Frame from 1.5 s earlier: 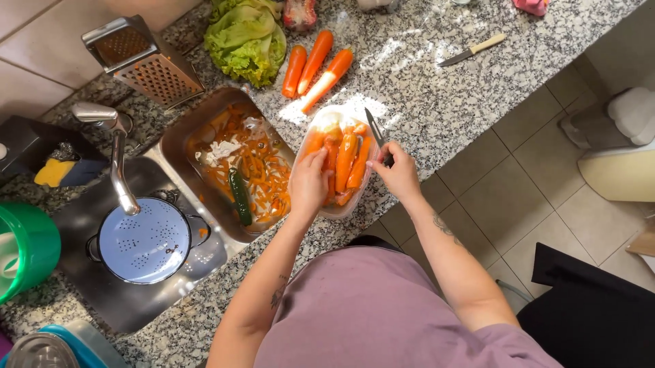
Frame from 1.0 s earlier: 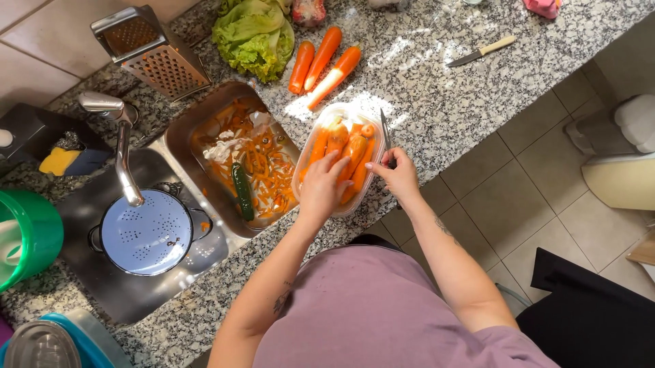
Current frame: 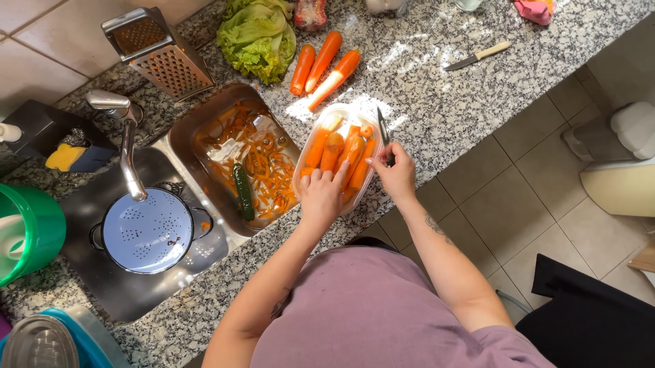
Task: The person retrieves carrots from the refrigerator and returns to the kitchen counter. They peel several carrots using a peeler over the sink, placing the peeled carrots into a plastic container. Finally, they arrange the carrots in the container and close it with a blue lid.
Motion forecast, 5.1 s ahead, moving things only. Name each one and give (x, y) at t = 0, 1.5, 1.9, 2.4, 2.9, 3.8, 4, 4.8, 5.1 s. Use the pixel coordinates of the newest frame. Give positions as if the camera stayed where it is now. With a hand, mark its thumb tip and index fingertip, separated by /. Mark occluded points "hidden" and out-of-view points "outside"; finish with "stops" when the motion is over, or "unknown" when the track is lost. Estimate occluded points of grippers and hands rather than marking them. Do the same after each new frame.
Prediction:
black-handled peeler: (385, 136) (368, 125) (355, 139) (359, 141) (352, 146) (397, 126) (400, 133) (382, 108) (382, 108)
thick peeled carrot: (361, 166) (362, 167) (356, 176) (351, 182) (352, 178) (356, 171) stops
slender peeled carrot: (351, 155) (334, 165) (329, 165) (343, 157) (346, 153) stops
brown-topped peeled carrot: (332, 152) (348, 149) (348, 149) (331, 146) (333, 147) (329, 165) stops
left hand: (340, 195)/(346, 163) (333, 189)/(321, 185) (326, 189)/(318, 185) (339, 179)/(330, 163) (331, 179)/(330, 168) (301, 188)/(292, 173) (307, 195)/(293, 172) (258, 206)/(259, 212) (238, 223)/(235, 209)
right hand: (367, 161)/(381, 158) (361, 156)/(371, 151) (353, 177)/(358, 153) (355, 179)/(364, 156) (360, 170)/(355, 152) (377, 135)/(386, 130) (378, 134)/(387, 132) (396, 116)/(396, 99) (374, 120)/(372, 98)

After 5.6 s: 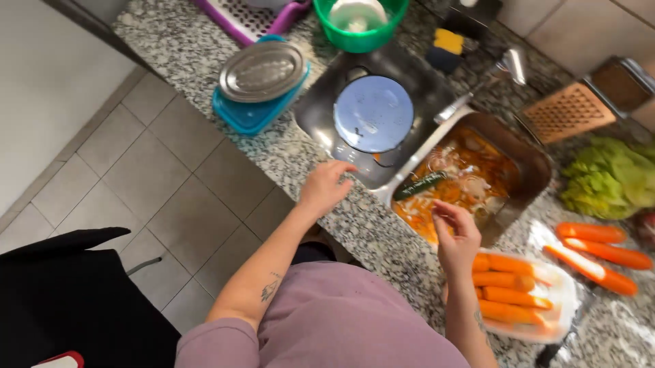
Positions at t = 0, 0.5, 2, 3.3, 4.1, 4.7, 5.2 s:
blue plastic lid: (258, 92) (258, 92) (259, 92) (255, 84) (222, 71) (298, 91) (414, 267)
oval steel tray: (262, 72) (257, 68) (185, 58) (185, 58) (185, 58) (185, 58) hidden
empty clear plastic container: (266, 97) (266, 97) (269, 103) (268, 97) (241, 88) (257, 83) (257, 83)
left hand: (350, 183)/(355, 169) (220, 65)/(208, 49) (225, 81)/(220, 68) (227, 76)/(217, 62) (201, 15)/(211, 8) (206, 14)/(223, 27) (370, 231)/(395, 217)
right hand: (435, 214)/(437, 202) (272, 118)/(288, 107) (261, 86)/(280, 89) (257, 81)/(274, 74) (232, 66)/(263, 68) (306, 95)/(307, 95) (420, 301)/(428, 307)

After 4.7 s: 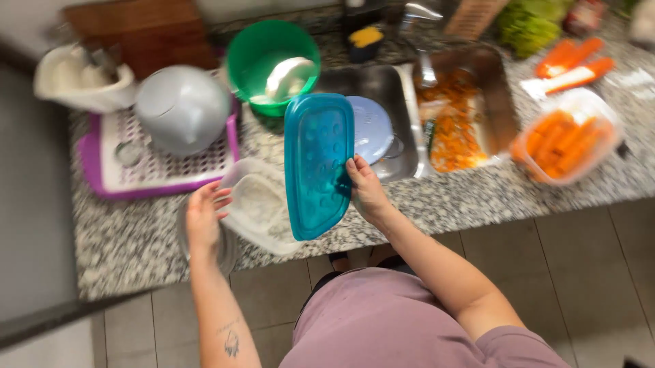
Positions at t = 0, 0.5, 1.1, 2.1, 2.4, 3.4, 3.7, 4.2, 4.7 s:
clear plastic carrot container: (567, 137) (567, 137) (567, 137) (567, 137) (567, 137) (567, 137) (561, 138) (569, 139) (557, 125)
blue plastic lid: (319, 166) (538, 177) (605, 125) (607, 123) (597, 128) (575, 133) (573, 132) (582, 131) (568, 119)
left hand: (206, 188)/(219, 184) (496, 187)/(490, 163) (562, 122)/(568, 105) (592, 114)/(603, 93) (594, 116)/(594, 93) (574, 92)/(556, 102) (552, 100)/(537, 103) (571, 106)/(536, 120) (543, 100)/(531, 105)
right hand: (346, 157)/(342, 157) (565, 192)/(570, 191) (628, 143)/(626, 153) (623, 113)/(645, 99) (606, 120)/(620, 112) (613, 98)/(610, 113) (623, 111)/(615, 116) (645, 118)/(617, 139) (610, 132)/(594, 128)

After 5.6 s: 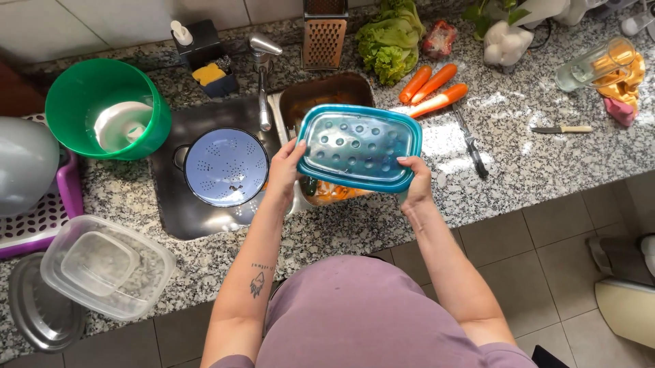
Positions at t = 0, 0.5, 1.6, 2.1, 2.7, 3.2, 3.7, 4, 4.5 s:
clear plastic carrot container: (358, 151) (365, 155) (366, 144) (395, 155) (418, 161) stops
blue plastic lid: (358, 148) (367, 156) (365, 145) (390, 158) (412, 163) (413, 162) (411, 160) (420, 157) (511, 143)
left hand: (307, 140)/(305, 137) (331, 130)/(324, 120) (345, 83)/(338, 108) (366, 108)/(357, 123) (384, 129)/(379, 134) (383, 124)/(381, 131) (400, 135)/(384, 124) (418, 113)/(402, 114) (402, 150)/(403, 143)
right hand: (403, 164)/(396, 156) (404, 169)/(407, 160) (408, 179)/(402, 163) (438, 161)/(435, 161) (464, 147)/(465, 149) (466, 137)/(459, 148) (457, 139)/(464, 144) (468, 136)/(469, 136) (553, 161)/(552, 172)

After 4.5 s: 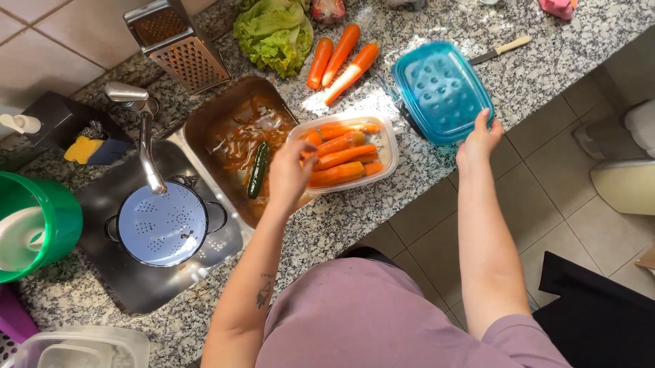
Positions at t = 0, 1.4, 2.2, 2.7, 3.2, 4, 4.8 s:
thick peeled carrot: (336, 175) (341, 172) (345, 128) (390, 107) (401, 111) (385, 112) (350, 135)
slender peeled carrot: (346, 155) (399, 110) (404, 113) (429, 114) (436, 127) (424, 130) (399, 142)
brown-topped peeled carrot: (340, 144) (340, 144) (340, 144) (336, 145) (353, 144) stops
left hand: (318, 158)/(316, 151) (334, 187)/(323, 170) (336, 140)/(337, 139) (313, 172)/(305, 157) (321, 158)/(318, 150) (300, 154)/(302, 139) (323, 159)/(313, 132)
right hand: (487, 105)/(492, 114) (419, 93)/(423, 85) (375, 111)/(370, 89) (397, 98)/(403, 86) (409, 103)/(419, 94) (397, 105)/(406, 94) (367, 124)/(374, 112)

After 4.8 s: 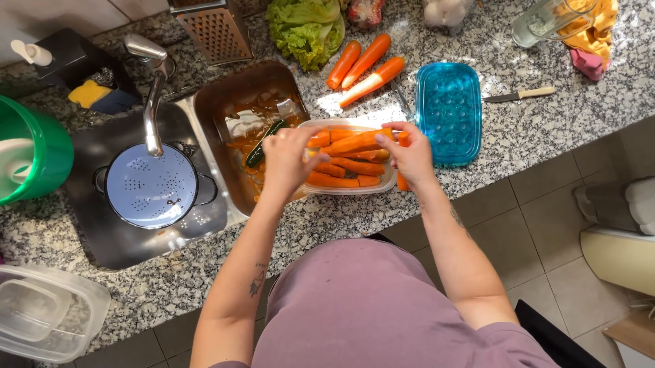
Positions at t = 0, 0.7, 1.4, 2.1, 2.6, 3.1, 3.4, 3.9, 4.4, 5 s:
thick peeled carrot: (356, 142) (294, 130) (326, 143) (349, 177) (347, 171) (360, 137) (353, 136) (355, 135) stops
slender peeled carrot: (402, 160) (328, 153) (339, 158) stops
left hand: (325, 159)/(321, 131) (300, 147)/(283, 124) (328, 165)/(319, 132) (324, 166)/(323, 158) (326, 161)/(327, 159) (317, 159)/(319, 153) (327, 163)/(333, 159) (331, 159)/(337, 132) (301, 148)/(302, 135) (308, 170)/(303, 154)
right hand: (376, 136)/(385, 125) (333, 153)/(335, 139) (337, 149)/(343, 117) (370, 186)/(370, 170) (363, 178)/(362, 162) (377, 146)/(382, 129) (376, 146)/(372, 138) (376, 142)/(362, 133) (411, 135)/(405, 127) (407, 158)/(404, 155)

